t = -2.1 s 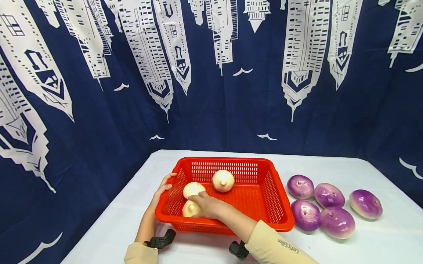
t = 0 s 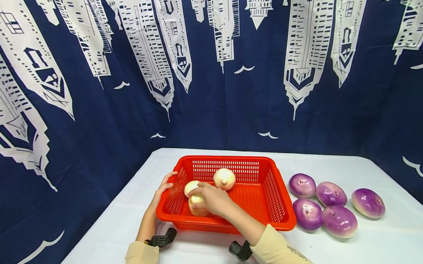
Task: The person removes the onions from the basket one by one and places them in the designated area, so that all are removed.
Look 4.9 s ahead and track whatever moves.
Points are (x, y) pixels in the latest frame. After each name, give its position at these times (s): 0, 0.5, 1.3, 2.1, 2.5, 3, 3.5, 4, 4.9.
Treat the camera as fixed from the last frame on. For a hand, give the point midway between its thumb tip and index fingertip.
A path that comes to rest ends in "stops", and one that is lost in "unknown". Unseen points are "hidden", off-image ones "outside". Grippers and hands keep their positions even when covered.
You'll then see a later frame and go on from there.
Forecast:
cream and purple onion: (199, 205) (201, 199) (216, 184) (230, 178) (230, 178) (237, 176) (245, 175) (258, 175) (283, 178)
right hand: (195, 202) (198, 194) (216, 179) (231, 173) (231, 173) (238, 171) (247, 170) (260, 171) (286, 172)

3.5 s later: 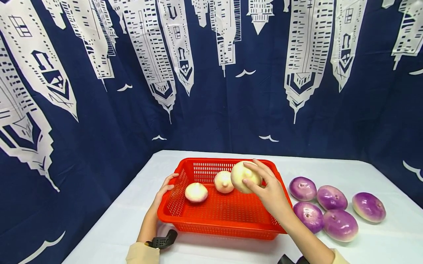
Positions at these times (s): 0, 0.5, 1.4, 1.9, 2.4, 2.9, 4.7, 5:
cream and purple onion: (247, 177) (259, 177) (284, 180) (308, 184) (340, 192) (378, 206) hidden hidden
right hand: (248, 172) (261, 173) (287, 175) (313, 177) (348, 184) (387, 197) unknown

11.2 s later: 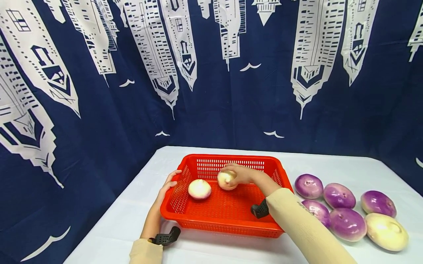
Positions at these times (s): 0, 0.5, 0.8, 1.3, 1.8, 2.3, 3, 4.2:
cream and purple onion: (228, 180) (228, 187) (229, 190) (229, 187) (228, 180) (232, 175) (249, 165) (316, 153)
right hand: (230, 179) (229, 186) (230, 188) (229, 185) (228, 179) (232, 174) (252, 163) (323, 151)

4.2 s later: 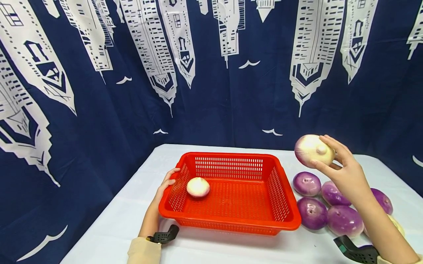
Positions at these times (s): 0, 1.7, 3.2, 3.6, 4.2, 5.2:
cream and purple onion: (315, 151) hidden hidden (410, 259) stops

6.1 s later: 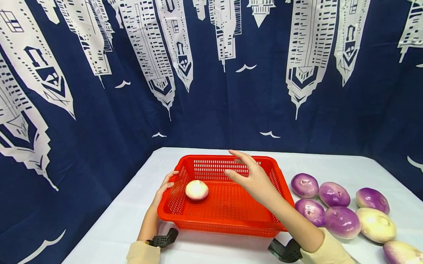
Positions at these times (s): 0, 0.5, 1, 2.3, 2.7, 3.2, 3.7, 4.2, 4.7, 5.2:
cream and purple onion: (197, 190) (197, 190) (197, 190) (195, 192) (192, 200) (192, 201) (191, 198) (190, 194) (192, 183) (202, 180)
right hand: (231, 161) (203, 166) (198, 176) (196, 190) (193, 198) (193, 201) (191, 198) (189, 194) (192, 182) (201, 182)

